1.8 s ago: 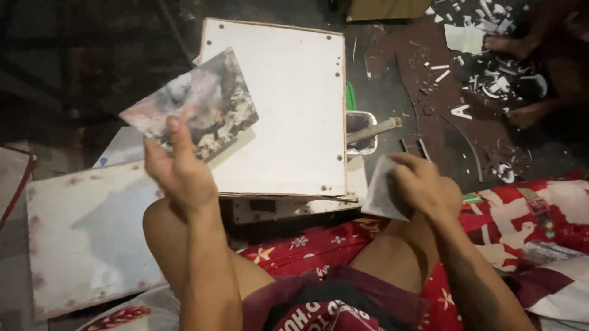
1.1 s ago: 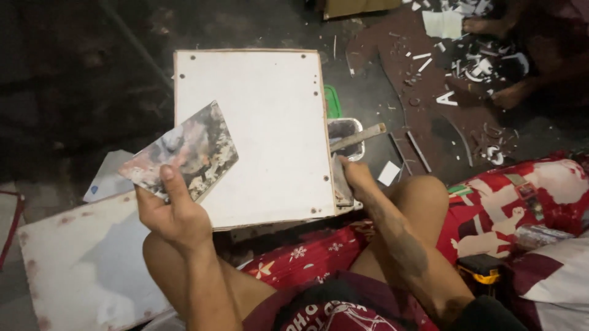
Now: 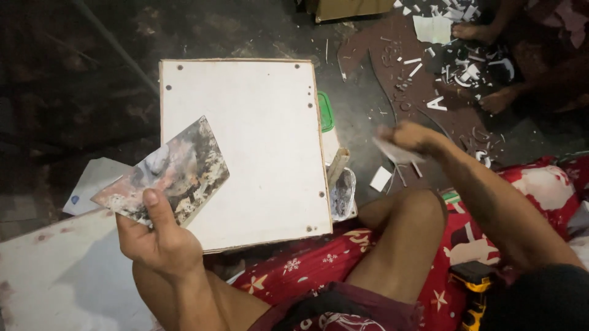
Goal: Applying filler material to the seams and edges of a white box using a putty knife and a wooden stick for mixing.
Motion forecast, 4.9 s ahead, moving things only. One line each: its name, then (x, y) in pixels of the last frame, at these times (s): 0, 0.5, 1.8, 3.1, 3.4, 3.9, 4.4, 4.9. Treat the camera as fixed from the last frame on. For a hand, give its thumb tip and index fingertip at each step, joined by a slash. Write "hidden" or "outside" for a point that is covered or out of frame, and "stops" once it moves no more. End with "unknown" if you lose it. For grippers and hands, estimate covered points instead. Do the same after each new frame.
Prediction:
large stained metal scraper plate: (172, 178) (173, 173) (176, 176) (170, 171) (167, 183) (298, 317) outside (260, 328)
small grey putty scraper: (396, 151) (332, 140) (331, 126) (332, 121) (376, 114) (354, 219) (316, 285) (311, 321)
left hand: (149, 196)/(148, 180) (151, 193)/(148, 178) (149, 196)/(149, 183) (151, 191)/(138, 170) (143, 204)/(136, 184) (264, 317)/(249, 278) outside/(221, 305) outside/(186, 326)
right hand: (382, 134)/(389, 148) (340, 146)/(326, 127) (336, 130)/(327, 123) (339, 126)/(330, 123) (377, 122)/(373, 111) (399, 217)/(381, 197) (363, 301)/(337, 280) outside

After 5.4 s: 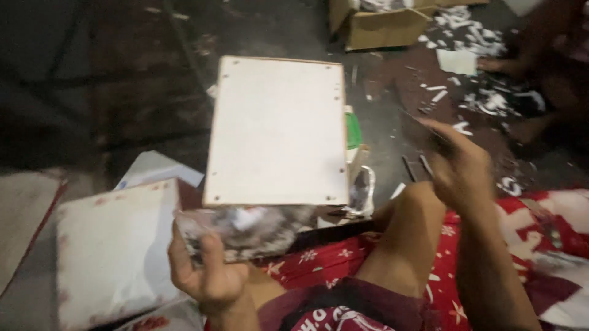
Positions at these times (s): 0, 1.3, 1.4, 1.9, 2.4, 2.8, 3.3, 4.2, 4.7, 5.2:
large stained metal scraper plate: (244, 232) (253, 191) (250, 195) (298, 261) (283, 292) (299, 235) (314, 203) (333, 217) (330, 232) (351, 233)
small grey putty scraper: (421, 131) (350, 139) (360, 127) (375, 210) (357, 288) (327, 287) (277, 281) (282, 255) (285, 283) (265, 245)
left hand: (213, 239)/(198, 214) (228, 202)/(220, 190) (224, 202)/(217, 189) (250, 269)/(238, 242) (240, 300)/(210, 260) (263, 259)/(252, 255) (297, 292)/(281, 273) (262, 264)/(251, 239) outside/(288, 313) (262, 288)/(277, 256)
right hand: (424, 155)/(420, 132) (363, 145)/(350, 138) (370, 132)/(359, 126) (409, 223)/(396, 193) (385, 293)/(356, 283) (359, 268)/(347, 260) (339, 252)/(342, 219) (349, 229)/(339, 225) (361, 203)/(332, 201) (368, 229)/(357, 214)

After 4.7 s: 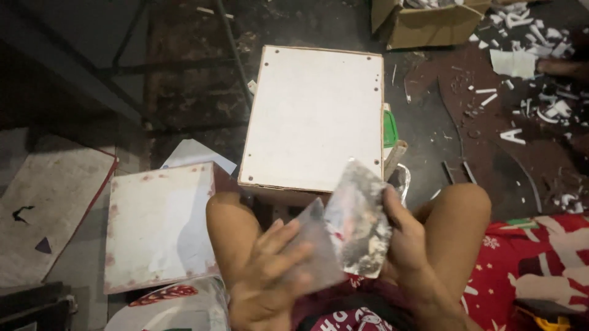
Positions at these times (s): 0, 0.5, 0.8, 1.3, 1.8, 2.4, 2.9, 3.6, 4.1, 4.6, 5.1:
large stained metal scraper plate: (357, 221) (379, 219) (383, 226) (375, 226) (369, 227) (377, 230) (383, 229) (370, 223) (380, 231) (388, 228) (382, 226)
small grey putty scraper: (311, 250) (294, 219) (319, 222) (316, 214) (313, 224) (310, 229) (326, 231) (326, 228) (335, 234) (301, 225) (305, 225)
left hand: (277, 297)/(311, 278) (286, 259)/(304, 230) (336, 255)/(349, 232) (320, 249)/(334, 219) (305, 269)/(312, 242) (300, 264)/(325, 232) (337, 262)/(351, 235) (316, 263)/(338, 233) (324, 260)/(333, 236) (311, 260)/(320, 236) (301, 264)/(317, 233)
right hand: (391, 196)/(362, 191) (397, 217)/(387, 202) (386, 238)/(382, 230) (374, 237)/(364, 224) (396, 219)/(378, 204) (395, 232)/(384, 208) (390, 237)/(387, 215) (373, 234)/(367, 210) (401, 234)/(386, 214) (393, 242)/(385, 215) (401, 220)/(401, 227)

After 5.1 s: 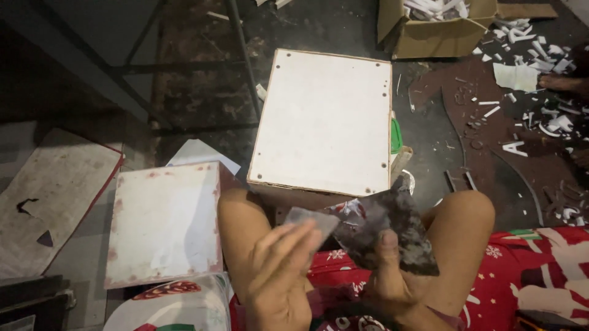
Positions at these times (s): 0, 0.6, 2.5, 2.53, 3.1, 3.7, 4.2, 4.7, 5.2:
large stained metal scraper plate: (385, 232) (379, 225) (374, 233) (376, 230) (381, 231) (383, 225) (370, 227) (382, 231) (396, 228)
small grey putty scraper: (309, 228) (298, 225) (308, 248) (309, 247) (309, 233) (322, 225) (309, 223) (315, 232) (291, 235)
left hand: (306, 266)/(321, 236) (289, 262)/(292, 234) (306, 272)/(302, 246) (310, 270)/(308, 243) (322, 269)/(330, 245) (334, 256)/(348, 230) (308, 262)/(306, 247) (307, 264)/(328, 237) (294, 271)/(307, 242)
right hand: (404, 226)/(403, 233) (398, 224)/(391, 196) (383, 232)/(372, 217) (387, 231)/(376, 220) (385, 243)/(374, 239) (383, 242)/(376, 224) (395, 221)/(381, 210) (399, 233)/(386, 210) (416, 238)/(415, 209)

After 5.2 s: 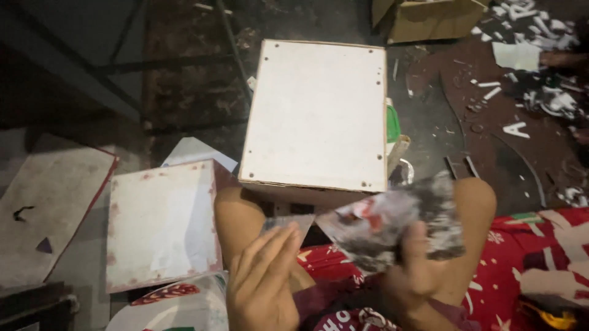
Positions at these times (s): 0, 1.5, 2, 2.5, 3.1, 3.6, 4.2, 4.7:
large stained metal scraper plate: (396, 223) (369, 228) (384, 229) (354, 258) (375, 207) (363, 227) (369, 223) (388, 230)
small grey putty scraper: (287, 232) (302, 240) (310, 250) (235, 251) (239, 248) (301, 248) (335, 250) (302, 234)
left hand: (291, 268)/(304, 238) (300, 260)/(289, 235) (319, 260)/(325, 232) (203, 238)/(206, 231) (220, 261)/(218, 253) (280, 248)/(274, 223) (337, 296)/(350, 282) (313, 271)/(321, 244)
right hand: (417, 233)/(415, 203) (389, 227)/(375, 218) (393, 227)/(383, 239) (367, 244)/(352, 217) (400, 208)/(384, 190) (364, 238)/(357, 230) (382, 224)/(361, 212) (395, 240)/(384, 224)

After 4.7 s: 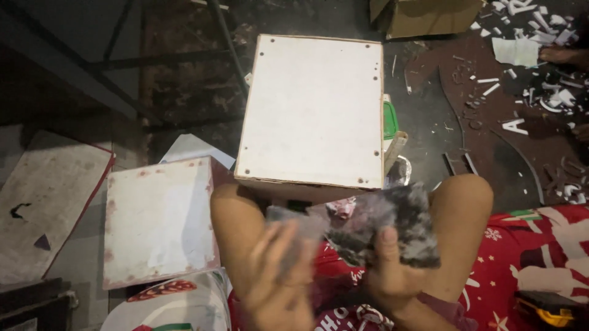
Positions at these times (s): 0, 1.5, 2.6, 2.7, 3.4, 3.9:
large stained metal scraper plate: (382, 225) (364, 218) (372, 215) (372, 212) (369, 212) (369, 220)
small grey putty scraper: (294, 232) (318, 234) (318, 223) (322, 229) (314, 229) (302, 243)
left hand: (307, 268)/(314, 242) (313, 263)/(330, 236) (334, 259)/(344, 232) (333, 268)/(347, 240) (300, 264)/(319, 235) (308, 255)/(309, 226)
right hand: (389, 235)/(378, 219) (375, 229)/(364, 234) (380, 231)/(372, 207) (380, 226)/(368, 213) (381, 220)/(368, 220) (379, 218)/(372, 227)

